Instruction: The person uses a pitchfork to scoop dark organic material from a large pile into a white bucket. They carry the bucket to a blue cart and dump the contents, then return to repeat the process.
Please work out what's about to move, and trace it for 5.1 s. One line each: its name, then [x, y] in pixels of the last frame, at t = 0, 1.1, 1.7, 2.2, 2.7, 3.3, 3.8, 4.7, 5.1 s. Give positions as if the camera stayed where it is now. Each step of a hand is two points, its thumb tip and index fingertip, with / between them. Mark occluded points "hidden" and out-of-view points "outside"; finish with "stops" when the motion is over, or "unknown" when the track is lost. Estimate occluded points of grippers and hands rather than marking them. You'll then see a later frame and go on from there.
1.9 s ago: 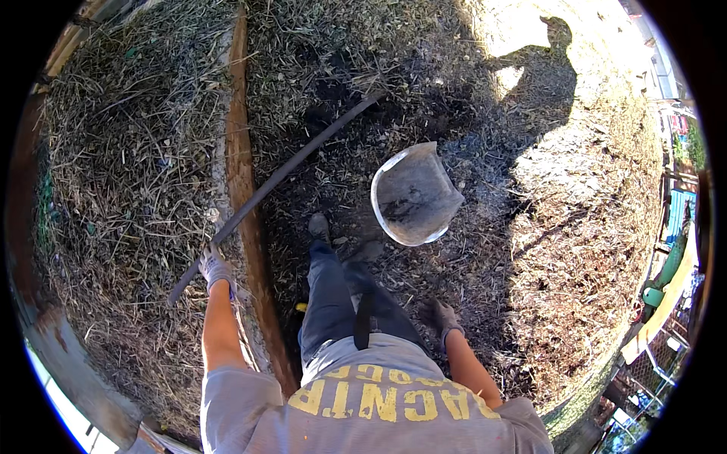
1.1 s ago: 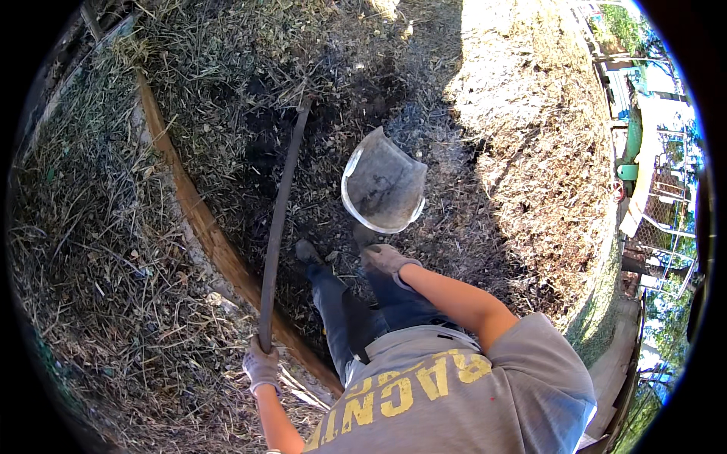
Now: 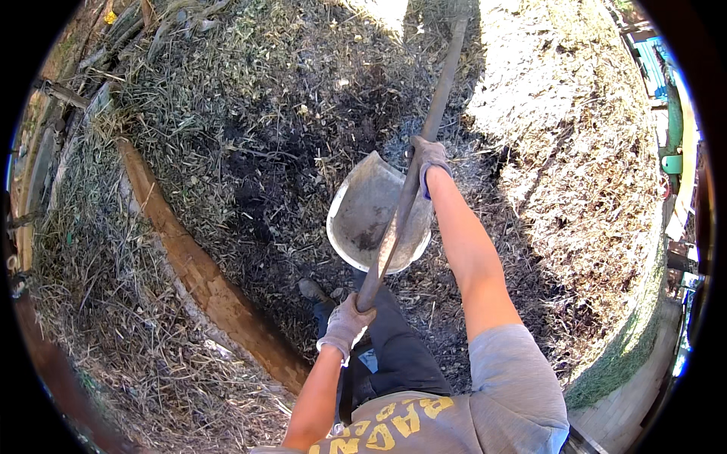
wooden-handled pitchfork: [416, 173] [410, 256] [410, 224] [409, 311] [408, 251] [399, 312] [409, 233] [407, 302] [413, 305]
left hand: [372, 315]/[359, 304] [308, 435]/[299, 426] [337, 413]/[327, 405] outside [317, 425]/[309, 418] outside/[290, 450] [323, 411]/[313, 403] outside/[255, 449] [286, 411]/[283, 406]
right hand: [408, 144]/[408, 152] [380, 286]/[380, 291] [394, 234]/[394, 241] [354, 370]/[355, 370] [387, 271]/[386, 276] [355, 358]/[359, 360] [394, 237]/[394, 241] [386, 319]/[389, 323] [422, 270]/[423, 275]

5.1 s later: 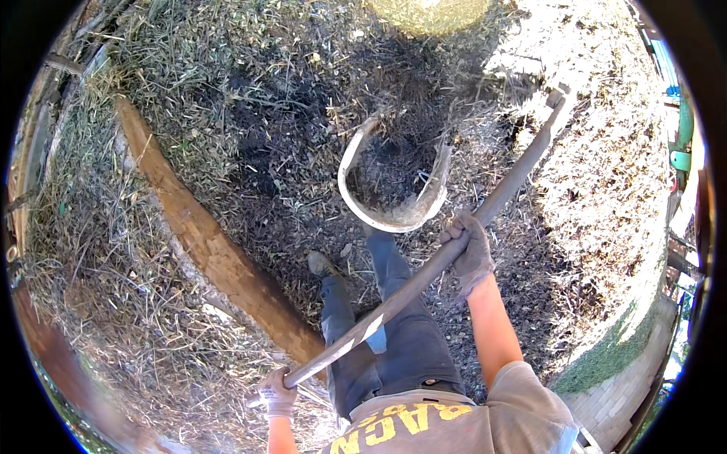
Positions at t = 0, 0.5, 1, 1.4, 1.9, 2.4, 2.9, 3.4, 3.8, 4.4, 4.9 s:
wooden-handled pitchfork: [448, 253] [427, 174] [414, 254] [444, 175] [404, 262] [398, 281] [504, 187] [444, 183] [399, 254] [450, 279] [435, 251]
left hand: [292, 378]/[289, 372] [350, 375]/[337, 369] [309, 438]/[299, 432] [353, 373]/[343, 365] [311, 444]/[302, 433] [292, 444]/[283, 435] [378, 331]/[367, 315] [306, 400]/[293, 388] [291, 447]/[280, 438] [284, 390]/[279, 379] [249, 404]/[243, 395]
right hand: [463, 211]/[463, 218] [428, 144]/[428, 149] [385, 279]/[388, 282] [449, 130]/[447, 137] [387, 266]/[388, 270] [374, 301]/[376, 303] [516, 141]/[515, 146] [431, 179]/[431, 184] [371, 284]/[374, 287] [468, 249]/[467, 256] [437, 232]/[438, 238]

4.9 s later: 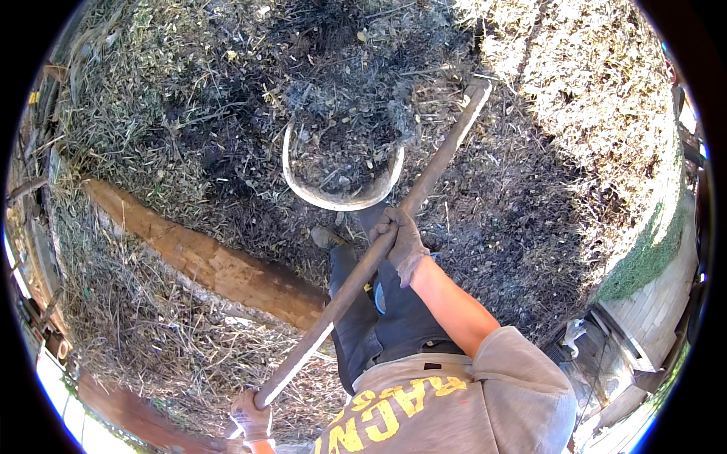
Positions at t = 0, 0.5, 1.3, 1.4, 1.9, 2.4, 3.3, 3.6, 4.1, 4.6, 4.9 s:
wooden-handled pitchfork: [392, 230] [396, 256] [429, 206] [432, 203] [369, 211] [352, 287] [386, 264] [366, 288] [350, 293] [388, 245] [401, 248]
left hand: [264, 403]/[257, 397] [285, 422]/[279, 418] [314, 324]/[308, 314] [311, 320]/[304, 310] [287, 390]/[279, 385] [316, 442]/[309, 438] [295, 406]/[288, 399] [269, 391]/[261, 377] [284, 371]/[278, 363] [292, 370]/[279, 356] [301, 373]/[287, 361]
right hand: [388, 211]/[390, 217] [371, 265]/[375, 268] [472, 140]/[473, 146] [474, 139]/[474, 145] [363, 186]/[365, 190] [320, 317]/[324, 320] [367, 258]/[368, 266] [400, 219]/[393, 228] [391, 215]/[384, 224] [384, 207]/[385, 213] [394, 215]/[387, 222]

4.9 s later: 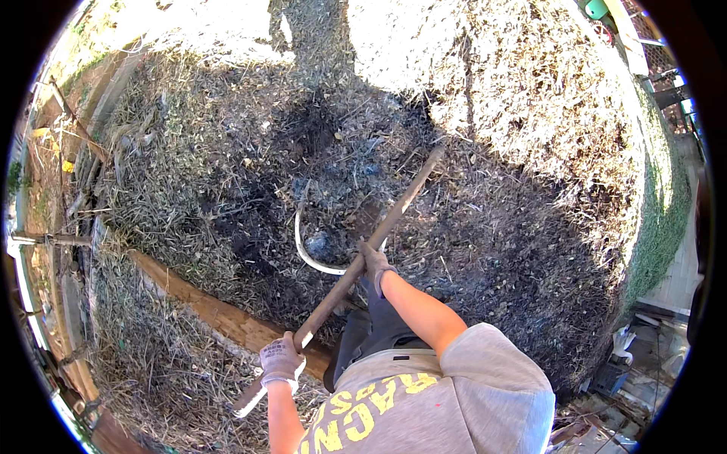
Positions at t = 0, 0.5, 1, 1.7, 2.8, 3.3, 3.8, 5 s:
wooden-handled pitchfork: [363, 257] [381, 254] [387, 151] [389, 173] [357, 202] [382, 201] [364, 182] [345, 197]
left hand: [301, 353]/[290, 343] [321, 384]/[308, 370] [347, 282]/[338, 279] [326, 307]/[316, 301] [304, 382]/[296, 377] [309, 359]/[304, 354] [321, 337]/[307, 328] [327, 332]/[320, 329]
right hand: [360, 241]/[360, 250] [372, 247]/[371, 254] [383, 134]/[383, 141] [388, 152]/[390, 157] [339, 220]/[341, 224] [373, 193]/[376, 197] [358, 170]/[360, 174] [342, 183]/[345, 187]

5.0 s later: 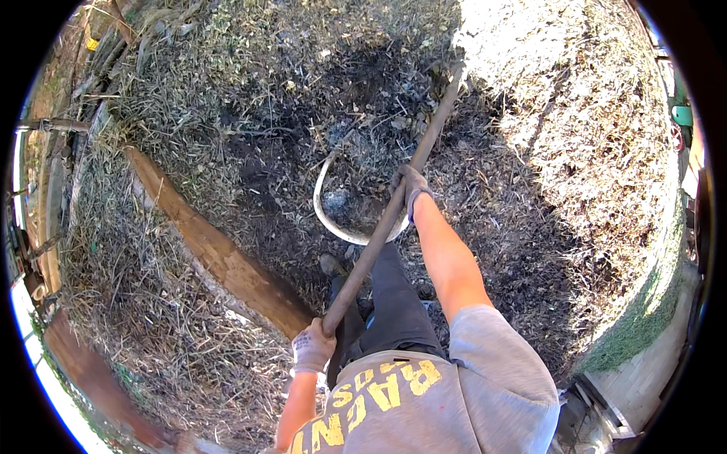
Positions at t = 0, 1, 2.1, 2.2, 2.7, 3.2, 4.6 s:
wooden-handled pitchfork: [400, 195] [402, 245] [362, 283] [351, 293] [372, 296] [390, 278] [322, 353]
left hand: [330, 335]/[322, 329] [318, 356]/[309, 348] [286, 419]/[276, 412] [279, 425]/[271, 418] [293, 399]/[287, 392] [301, 383]/[295, 378] [271, 452]/[263, 444]
right hand: [397, 174]/[398, 180] [408, 210]/[407, 216] [345, 284]/[346, 288] [330, 309]/[332, 309] [369, 274]/[372, 278] [392, 254]/[393, 258] [313, 346]/[313, 349]

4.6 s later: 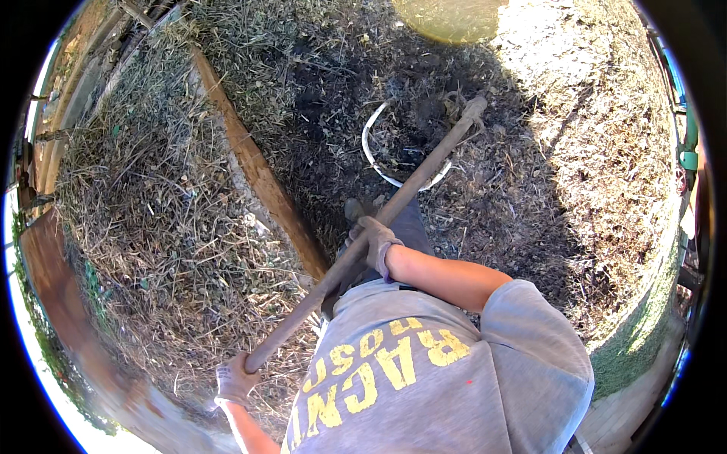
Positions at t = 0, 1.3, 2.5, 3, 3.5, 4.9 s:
wooden-handled pitchfork: [376, 224] [396, 188] [404, 197] [417, 180] [447, 120] [416, 139]
left hand: [259, 369]/[251, 357] [255, 354]/[247, 344] [278, 372]/[269, 361] [284, 342]/[275, 330] [374, 223]/[364, 215] [302, 207]/[299, 197]
right hand: [364, 218]/[362, 224] [384, 175]/[385, 179] [381, 199]/[382, 203] [399, 181]/[400, 183] [445, 102]/[445, 107] [456, 91]/[465, 90]

